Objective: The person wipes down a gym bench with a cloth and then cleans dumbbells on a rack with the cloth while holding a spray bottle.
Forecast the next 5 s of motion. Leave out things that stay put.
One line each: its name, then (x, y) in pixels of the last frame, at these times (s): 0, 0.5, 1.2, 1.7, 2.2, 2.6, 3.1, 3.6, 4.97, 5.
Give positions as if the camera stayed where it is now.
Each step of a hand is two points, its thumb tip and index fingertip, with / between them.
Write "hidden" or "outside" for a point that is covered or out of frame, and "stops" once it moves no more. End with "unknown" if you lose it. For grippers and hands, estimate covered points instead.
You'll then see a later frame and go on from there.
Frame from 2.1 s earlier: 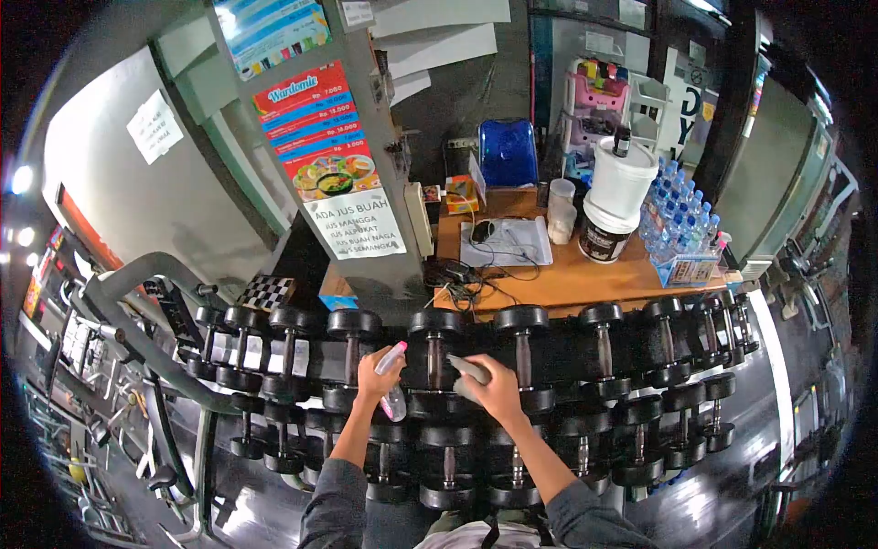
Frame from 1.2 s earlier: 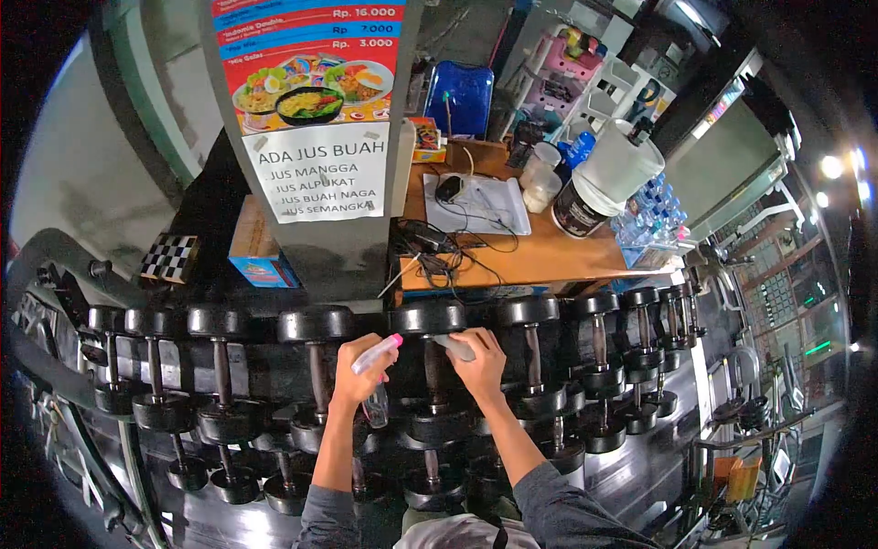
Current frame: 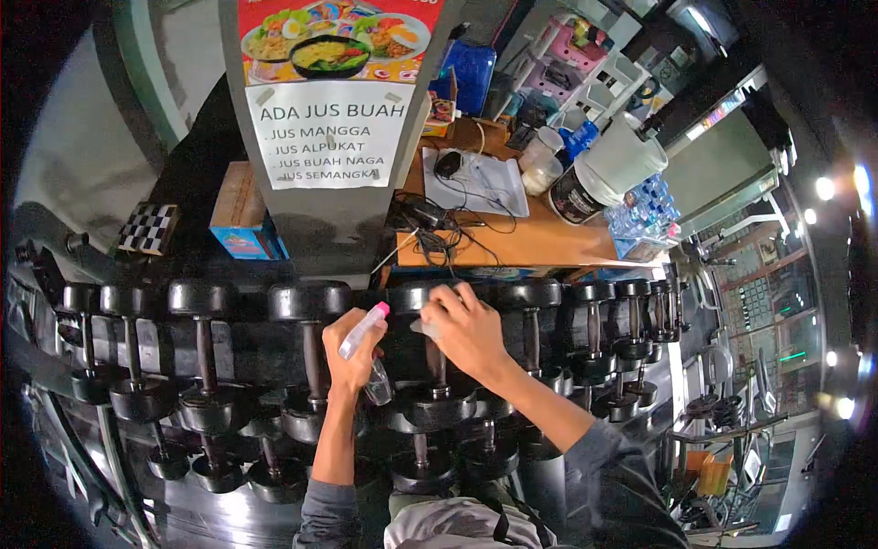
clear spray bottle with pink nozzle: (373, 364) (348, 364) (356, 364) (372, 361) (396, 334) (401, 331) (401, 329) (375, 321) (356, 316) (357, 315)
gray cleaning cloth: (427, 327) (424, 311) (460, 313) (489, 314) (474, 309) (473, 304) (474, 309) hidden (405, 302) (405, 303)
left hand: (381, 321)/(379, 332) (340, 323)/(351, 324) (352, 322)/(361, 323) (385, 311)/(391, 316) (417, 287)/(425, 296) (415, 286)/(417, 304) (413, 285)/(416, 302) (363, 264)/(380, 284) (358, 262)/(377, 275) (359, 262)/(378, 274)
right hand: (428, 323)/(433, 315) (391, 324)/(394, 317) (407, 324)/(404, 316) (486, 320)/(489, 297) (477, 298)/(477, 286) (472, 298)/(471, 287) (473, 302)/(471, 291) (415, 298)/(406, 286) (376, 297)/(379, 296) (372, 296)/(377, 297)

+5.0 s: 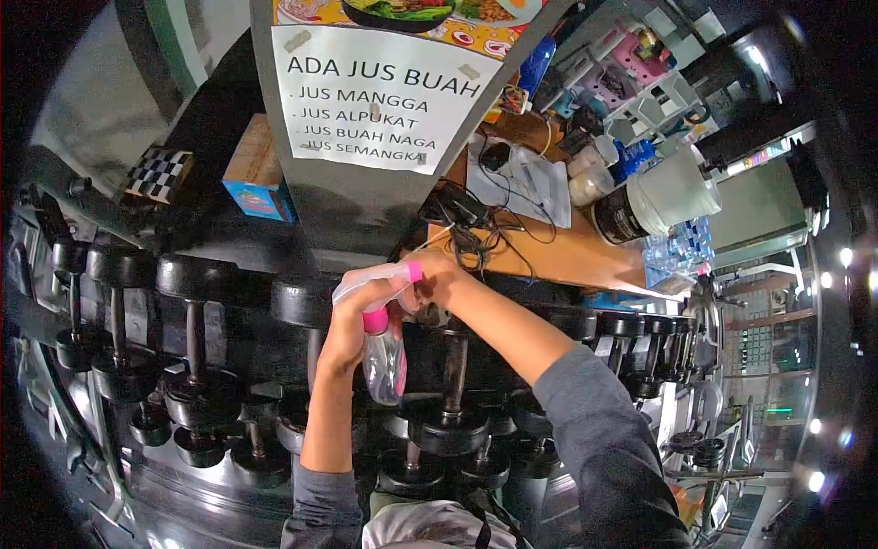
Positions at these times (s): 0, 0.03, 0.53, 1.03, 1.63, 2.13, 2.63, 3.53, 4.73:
clear spray bottle with pink nozzle: (381, 343) (382, 343) (405, 340) (423, 332) (430, 330) (430, 331) (429, 342) (517, 488) (504, 483)
gray cleaning cloth: (431, 312) (430, 312) (512, 278) (460, 279) (451, 283) (483, 286) (505, 288) (570, 465) (574, 443)
left hand: (394, 278)/(413, 293) (395, 279)/(414, 293) (425, 286)/(434, 304) (440, 292)/(439, 310) (442, 295)/(438, 312) (443, 295)/(440, 314) (447, 294)/(444, 313) (566, 453)/(552, 458) (539, 449)/(531, 444)
right hand: (399, 300)/(402, 299) (395, 299)/(399, 301) (499, 289)/(486, 282) (460, 291)/(446, 281) (460, 286)/(448, 278) (483, 290)/(475, 285) (498, 297)/(479, 290) (574, 468)/(581, 448) (567, 453)/(580, 442)

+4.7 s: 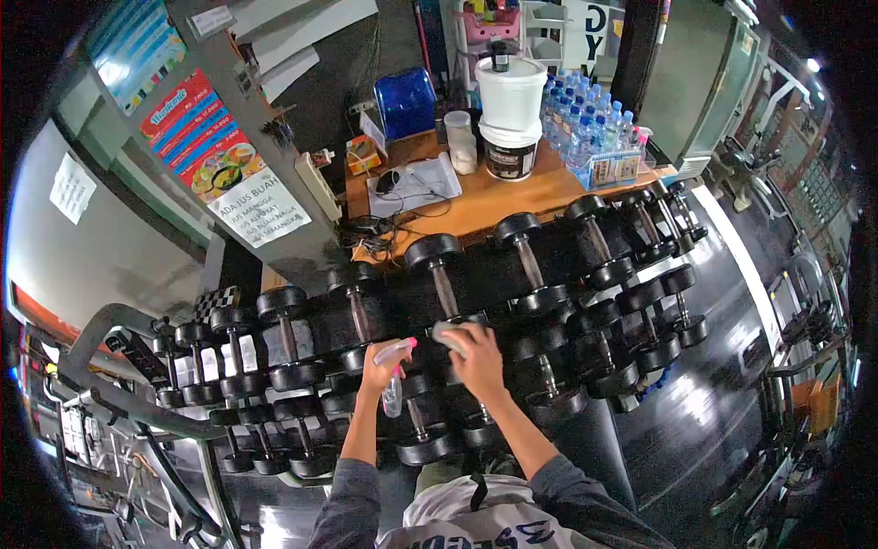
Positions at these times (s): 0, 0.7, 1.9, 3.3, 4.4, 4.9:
clear spray bottle with pink nozzle: (392, 384) (393, 384) (394, 382) (374, 393) (382, 391) (383, 390)
gray cleaning cloth: (450, 338) (470, 328) (475, 323) (429, 338) (493, 358) (446, 364)
left hand: (408, 346)/(414, 349) (408, 347)/(414, 350) (407, 346)/(413, 349) (370, 350)/(382, 352) stops
right hand: (457, 351)/(448, 333) (475, 341)/(473, 324) (482, 331)/(480, 312) (433, 337)/(429, 328) (497, 347)/(501, 342) (456, 352)/(460, 352)

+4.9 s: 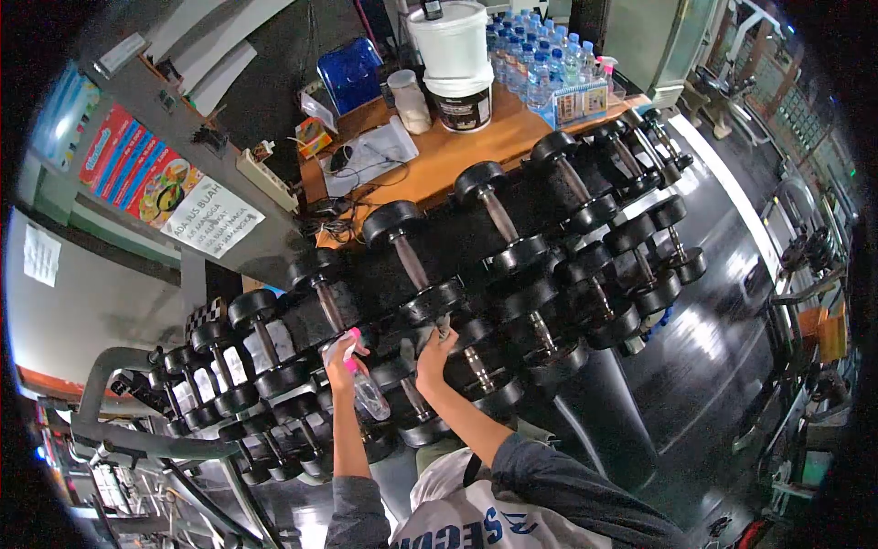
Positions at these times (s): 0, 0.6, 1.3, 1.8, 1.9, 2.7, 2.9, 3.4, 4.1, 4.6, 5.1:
clear spray bottle with pink nozzle: (362, 382) (362, 382) (360, 382) (364, 355) (363, 349) (377, 332) (375, 329) (378, 328) (384, 342) (364, 330) (370, 317)
gray cleaning cloth: (427, 340) (415, 345) (440, 320) (446, 274) (440, 270) (462, 279) (454, 274) (445, 272) (418, 291) (400, 304) (426, 255)
left hand: (344, 336)/(359, 345) (343, 339)/(358, 349) (345, 337)/(359, 345) (364, 309)/(383, 311) (362, 306)/(382, 308) (378, 293)/(395, 302) (375, 292)/(392, 302) (379, 296)/(392, 302) (389, 329)/(394, 333) (365, 317)/(375, 320) (369, 269)/(384, 286)
right hand: (435, 326)/(440, 324) (424, 332)/(426, 333) (446, 310)/(449, 307) (453, 279)/(445, 265) (444, 274)/(435, 262) (446, 279)/(450, 269) (446, 276)/(450, 272) (444, 281)/(443, 273) (405, 300)/(409, 295) (412, 300)/(412, 294) (418, 259)/(422, 252)

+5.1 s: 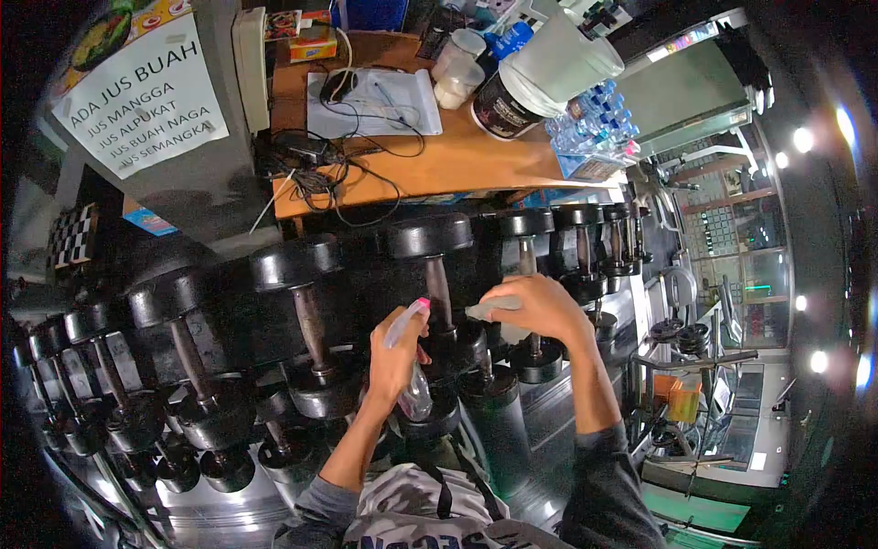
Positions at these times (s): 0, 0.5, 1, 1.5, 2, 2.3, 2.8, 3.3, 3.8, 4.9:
clear spray bottle with pink nozzle: (410, 372) (413, 373) (406, 372) (405, 372) (402, 372) (403, 371) (405, 370) (409, 366) (456, 317) (359, 332)
gray cleaning cloth: (499, 313) (461, 276) (435, 287) (424, 291) (439, 300) (457, 282) (458, 276) (459, 303) (480, 321) (389, 273)
left hand: (422, 308)/(426, 329) (422, 313)/(424, 326) (414, 317)/(414, 325) (399, 323)/(409, 328) (399, 321)/(407, 325) (400, 321)/(411, 325) (399, 317)/(410, 326) (407, 310)/(414, 322) (477, 305)/(459, 310) (386, 321)/(364, 308)
right hand: (491, 316)/(487, 303) (466, 284)/(459, 266) (456, 298)/(441, 285) (438, 300)/(430, 288) (450, 309)/(444, 297) (455, 287)/(458, 273) (447, 276)/(453, 264) (450, 295)/(459, 283) (488, 310)/(475, 303) (405, 268)/(407, 267)

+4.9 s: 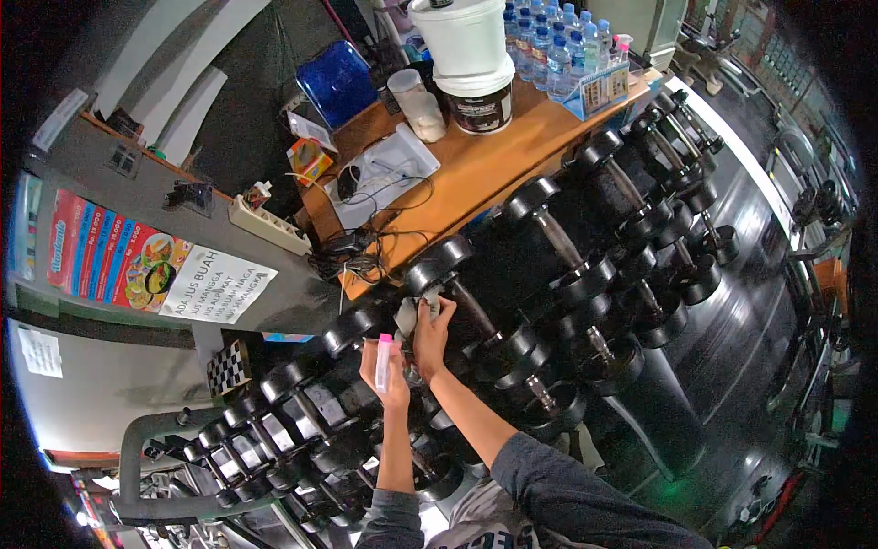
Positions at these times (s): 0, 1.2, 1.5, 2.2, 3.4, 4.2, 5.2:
clear spray bottle with pink nozzle: (384, 365) (382, 367) (388, 367) (390, 366) (424, 314) (423, 308) (379, 343)
gray cleaning cloth: (417, 310) (438, 303) (463, 289) (470, 285) (462, 240) (477, 250) (411, 278)
left hand: (392, 352)/(393, 346) (387, 349)/(392, 351) (391, 347)/(398, 349) (394, 350)/(398, 350) (431, 268)/(434, 283) (411, 278)/(425, 289) (358, 322)/(382, 325)
right hand: (425, 302)/(435, 298) (447, 278)/(453, 286) (469, 264)/(471, 274) (470, 266)/(477, 273) (480, 250)/(469, 227) (482, 253)/(476, 240) (421, 275)/(415, 275)

